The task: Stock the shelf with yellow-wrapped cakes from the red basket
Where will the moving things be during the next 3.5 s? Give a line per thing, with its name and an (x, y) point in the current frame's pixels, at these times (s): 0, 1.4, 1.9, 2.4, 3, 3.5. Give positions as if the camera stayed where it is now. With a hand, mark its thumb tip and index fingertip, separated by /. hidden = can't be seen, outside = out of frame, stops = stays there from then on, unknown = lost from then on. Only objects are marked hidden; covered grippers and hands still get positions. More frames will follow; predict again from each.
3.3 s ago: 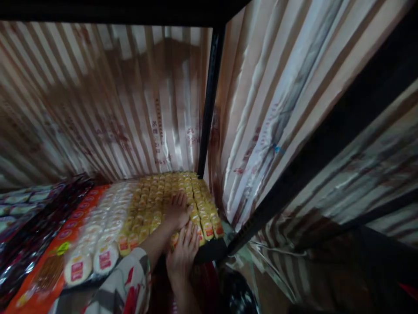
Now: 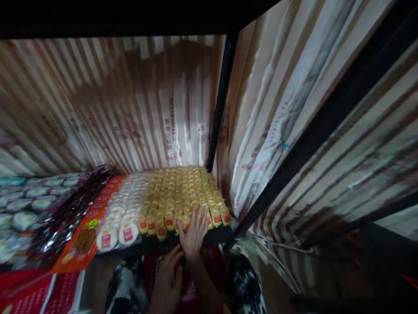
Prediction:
left hand: (179, 269)/(183, 255) (157, 251)/(155, 235) (158, 240)/(159, 228) (159, 241)/(156, 228) (204, 230)/(205, 233) (219, 224)/(219, 218)
right hand: (179, 221)/(193, 209) (177, 246)/(176, 231) (168, 247)/(161, 230) (169, 248)/(164, 233) (210, 254)/(208, 237) (220, 253)/(222, 236)

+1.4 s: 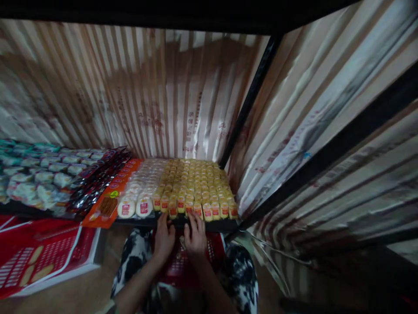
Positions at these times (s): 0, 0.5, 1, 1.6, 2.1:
left hand: (170, 226)/(169, 213) (171, 218)/(172, 208) (174, 218)/(171, 208) (215, 217)/(215, 219) (228, 215)/(228, 210)
right hand: (189, 225)/(189, 213) (180, 224)/(175, 209) (182, 225)/(179, 212) (218, 237)/(218, 223) (227, 238)/(230, 225)

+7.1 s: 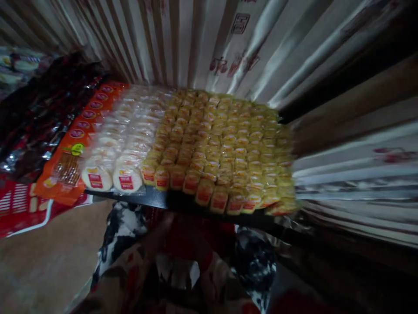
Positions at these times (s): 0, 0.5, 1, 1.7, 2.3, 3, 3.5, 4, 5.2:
yellow-wrapped cake: hidden hidden hidden (194, 236) (201, 240) (224, 231) (263, 223) (266, 218) (270, 215)

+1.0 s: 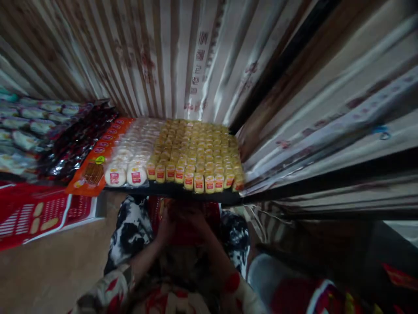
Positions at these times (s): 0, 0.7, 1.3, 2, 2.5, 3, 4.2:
yellow-wrapped cake: hidden (186, 213) (191, 210) (207, 205) (228, 191) (230, 190) (233, 188)
left hand: (174, 217)/(174, 206) (181, 220)/(181, 212) (186, 213)/(182, 208) (203, 206)/(206, 195) (228, 192)/(233, 184) (229, 186)/(234, 179) (230, 188)/(235, 179)
right hand: (184, 211)/(181, 213) (194, 223)/(190, 209) (198, 210)/(198, 210) (216, 216)/(217, 208) (227, 212)/(232, 198) (225, 207)/(230, 191) (226, 206)/(229, 191)

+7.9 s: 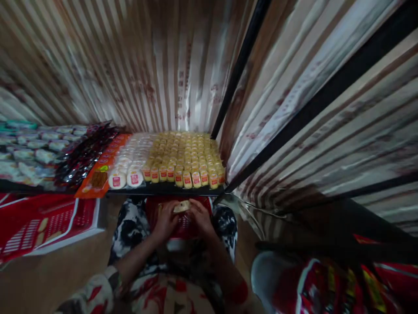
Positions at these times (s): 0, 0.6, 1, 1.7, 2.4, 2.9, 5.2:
yellow-wrapped cake: (182, 207) (188, 204) (193, 199) (204, 189) (206, 184) stops
left hand: (175, 216)/(180, 204) (181, 209)/(185, 203) (188, 196)/(189, 191) (204, 184)/(206, 179) (203, 182)/(207, 173) (199, 187)/(203, 181) unknown
right hand: (189, 206)/(189, 201) (197, 201)/(196, 203) (202, 199)/(198, 207) (208, 199)/(207, 191) (205, 195)/(206, 183) (203, 195)/(203, 181) unknown

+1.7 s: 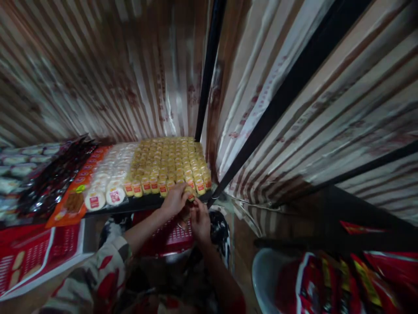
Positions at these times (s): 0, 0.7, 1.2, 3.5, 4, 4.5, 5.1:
yellow-wrapped cake: (190, 197) (191, 191) stops
right hand: (194, 208)/(193, 199) (191, 204)/(191, 191) (189, 204)/(188, 189) unknown

